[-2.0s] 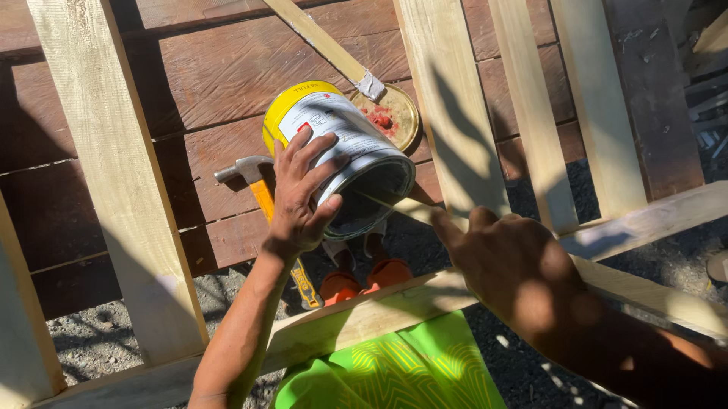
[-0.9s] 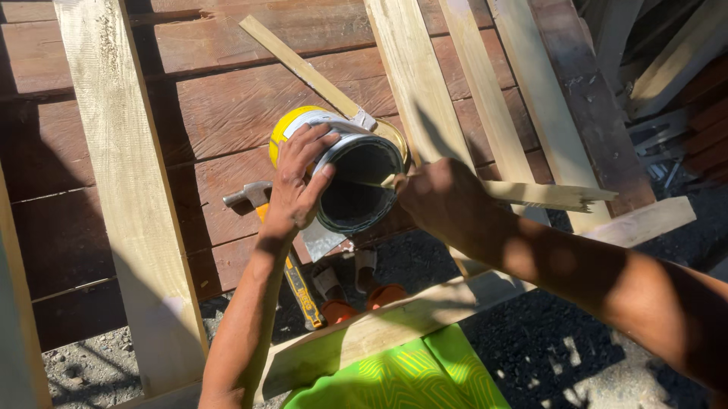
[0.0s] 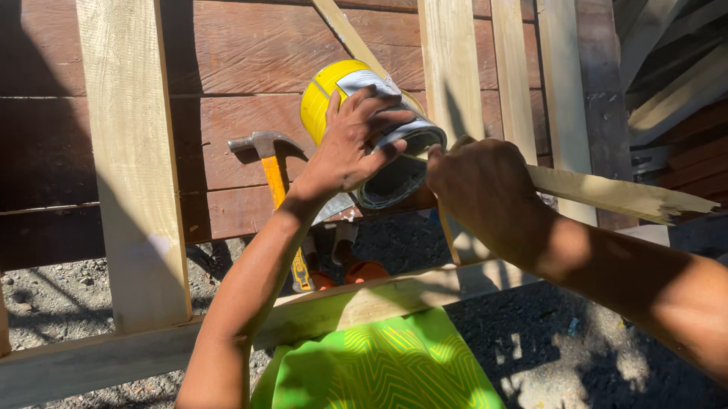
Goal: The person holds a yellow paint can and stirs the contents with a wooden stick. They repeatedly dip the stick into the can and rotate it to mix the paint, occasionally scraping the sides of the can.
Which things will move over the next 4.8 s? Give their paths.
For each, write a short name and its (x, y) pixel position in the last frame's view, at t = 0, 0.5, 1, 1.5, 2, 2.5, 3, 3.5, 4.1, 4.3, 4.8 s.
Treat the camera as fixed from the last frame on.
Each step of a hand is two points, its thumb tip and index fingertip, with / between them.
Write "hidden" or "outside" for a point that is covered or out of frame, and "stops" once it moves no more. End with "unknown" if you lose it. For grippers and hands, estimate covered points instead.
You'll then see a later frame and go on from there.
yellow paint can: (371, 134) (377, 128) (370, 123) (365, 122) (365, 122) (366, 123) (344, 108) (342, 134) (353, 118) stops
wooden stirring stick with a splintered end: (552, 182) (537, 162) (536, 172) (553, 121) (554, 152) (543, 132) (502, 139) (564, 176) (520, 189) (574, 205) (571, 182)
left hand: (403, 147)/(409, 116) (396, 121)/(403, 95) (394, 98)/(391, 75) (388, 101)/(386, 83) (400, 97)/(400, 77) (396, 102)/(388, 70) (299, 100)/(283, 69) (346, 124)/(363, 88) (372, 112)/(383, 94) (372, 109)/(380, 92) (386, 90)/(388, 77)
right hand: (456, 180)/(466, 176) (442, 147)/(463, 162) (457, 170)/(456, 150) (456, 172)/(454, 124) (457, 180)/(449, 139) (457, 194)/(453, 159) (442, 168)/(444, 160) (501, 198)/(465, 167) (427, 180)/(430, 165) (464, 190)/(465, 174) (478, 180)/(477, 159)

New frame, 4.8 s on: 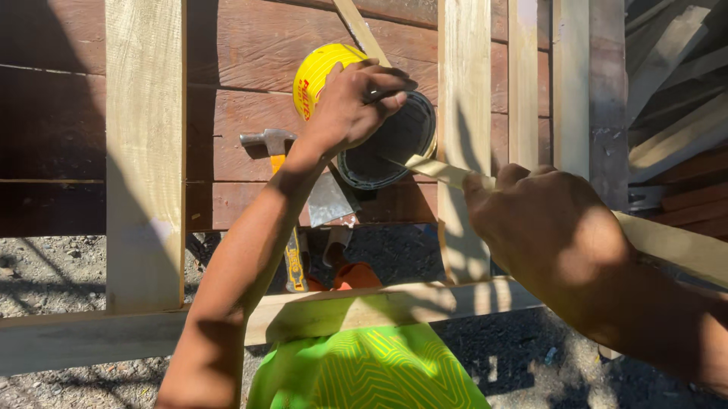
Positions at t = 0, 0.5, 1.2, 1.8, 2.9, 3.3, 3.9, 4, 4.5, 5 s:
yellow paint can: (365, 117) (363, 117) (373, 110) (363, 110) (372, 129) (367, 125) (379, 121) (377, 128) (372, 135) (376, 125)
wooden stirring stick with a splintered end: (569, 214) (561, 192) (553, 162) (517, 144) (544, 215) (517, 177) (511, 191) (510, 197) (590, 231) (574, 240)
left hand: (400, 99)/(403, 87) (420, 108)/(426, 92) (414, 79)/(411, 76) (413, 87)/(418, 77) (421, 119)/(428, 100) (412, 115)/(423, 100) (368, 90)/(373, 61) (356, 101)/(375, 67) (405, 125)/(423, 106) (413, 122)/(426, 103)
right hand: (480, 199)/(481, 179) (484, 189)/(481, 166) (517, 171)/(507, 137) (455, 155)/(445, 131) (452, 197)/(469, 191) (444, 172)/(455, 174) (434, 187)/(442, 182) (434, 191)/(445, 189) (532, 233)/(515, 200) (495, 222)/(489, 196)

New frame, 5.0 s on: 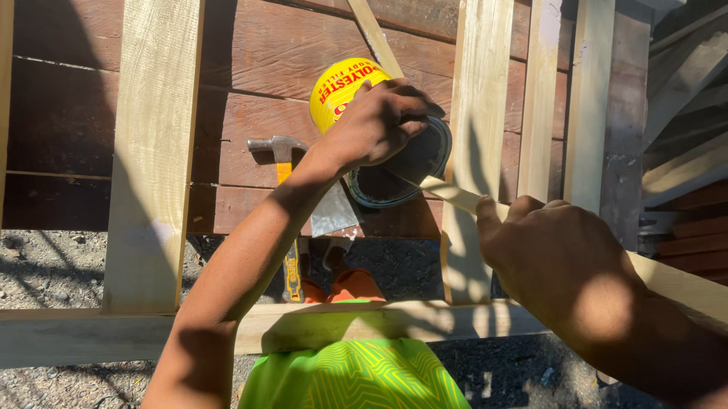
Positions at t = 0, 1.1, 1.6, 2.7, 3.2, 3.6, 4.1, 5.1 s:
yellow paint can: (381, 133) (373, 126) (371, 132) (374, 116) (377, 113) (390, 108) (378, 100) (363, 140)
wooden stirring stick with a splintered end: (574, 250) (570, 220) (498, 157) (523, 177) (563, 185) (561, 191) (546, 181) (505, 204)
left hand: (417, 130)/(431, 112) (419, 107)/(434, 87) (410, 110)/(434, 99) (427, 81)/(440, 75) (433, 76)/(439, 72) (430, 53)/(425, 45) (416, 35)/(424, 30) (390, 75)/(401, 76)
right hand: (497, 230)/(491, 204) (482, 211)/(493, 192) (451, 183)/(457, 159) (454, 169)/(458, 143) (460, 194)/(467, 163) (512, 183)/(500, 154) (497, 176)/(524, 160) (459, 189)/(457, 172)

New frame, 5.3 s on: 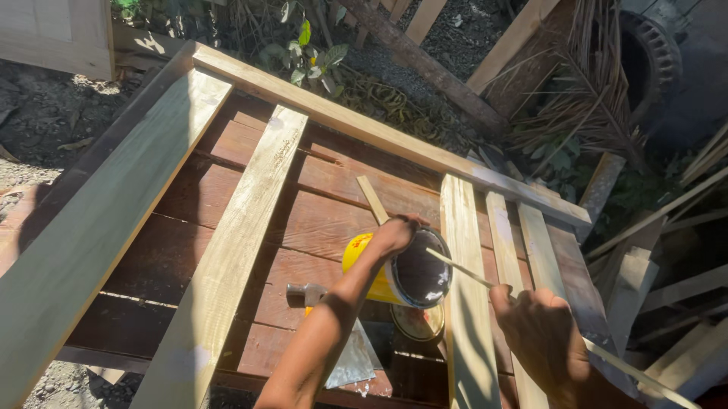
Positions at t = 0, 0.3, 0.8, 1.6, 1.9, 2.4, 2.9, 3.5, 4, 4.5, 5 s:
yellow paint can: (398, 268) (405, 240) (416, 252) (417, 233) (411, 236) (410, 242) (393, 240) (394, 234) (394, 237) (393, 238) (385, 231)
wooden stirring stick with a splintered end: (557, 326) (570, 323) (526, 319) (529, 299) (580, 331) (523, 302) (538, 321) (550, 309) (543, 312) (552, 312) (520, 305)
left hand: (417, 222)/(425, 224) (428, 196)/(432, 201) (444, 208)/(443, 218) (419, 191)/(415, 207) (409, 191)/(408, 200) (406, 202)/(409, 207) (383, 198)/(390, 197) (379, 192)/(383, 194) (379, 191)/(380, 195) (381, 191)/(379, 198) (377, 185)/(379, 188)
right hand: (531, 286)/(531, 285) (533, 315)/(530, 302) (487, 297)/(481, 270) (492, 287)/(485, 253) (533, 305)/(524, 274) (494, 285)/(479, 256) (510, 307)/(502, 277) (535, 312)/(531, 280) (530, 317)/(527, 284) (523, 300)/(520, 267) (492, 292)/(489, 265)

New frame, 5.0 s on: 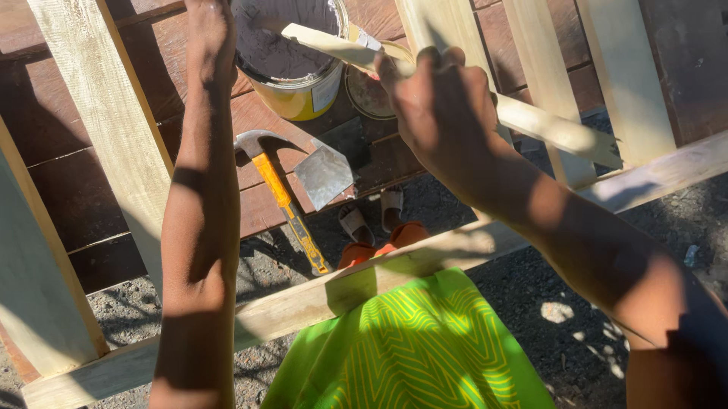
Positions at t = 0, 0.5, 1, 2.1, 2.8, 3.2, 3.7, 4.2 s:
yellow paint can: (291, 53) (294, 55) (303, 52) (286, 48) (284, 49) (282, 61) (286, 45) (291, 34)
wooden stirring stick with a splintered end: (455, 93) (450, 92) (509, 37) (454, 56) outside (437, 31) (471, 54) (473, 27)
left hand: outside outside/(235, 4) outside/(238, 10) outside outside outside outside outside
right hand: (408, 96)/(386, 56) (426, 98)/(398, 56) (426, 45)/(407, 6) (431, 79)/(405, 34) outside (376, 45)/(384, 36) (429, 58)/(417, 31) (459, 62)/(427, 14)

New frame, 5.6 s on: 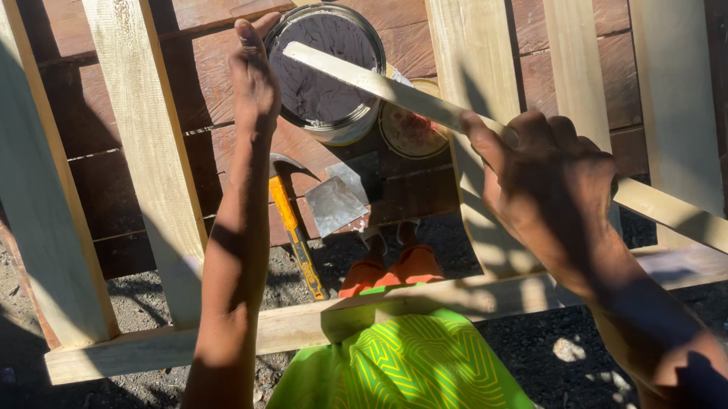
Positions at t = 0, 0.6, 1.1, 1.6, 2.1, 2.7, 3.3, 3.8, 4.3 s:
yellow paint can: (325, 74) (324, 76) (331, 71) (334, 74) (331, 82) (328, 92) (337, 84) (325, 89) (319, 86)
wooden stirring stick with a splintered end: (518, 144) (510, 131) (506, 111) (490, 105) (493, 84) (470, 157) (444, 160) (463, 155) (487, 151)
left hand: (244, 45)/(263, 20) (244, 69)/(267, 42) (232, 38)/(281, 13) (245, 53)/(288, 15) (254, 34)/(282, 29) (234, 34)/(281, 24) (258, 26)/(288, 17) (252, 35)/(282, 29) (247, 14)/(281, 15)
right hand: (490, 146)/(469, 124) (510, 146)/(481, 110) (515, 119)/(486, 98) (492, 114)/(482, 98) (484, 124)/(460, 66) (420, 160)/(411, 136) (395, 140)/(401, 135) (434, 177)/(414, 126) (473, 134)/(449, 104)

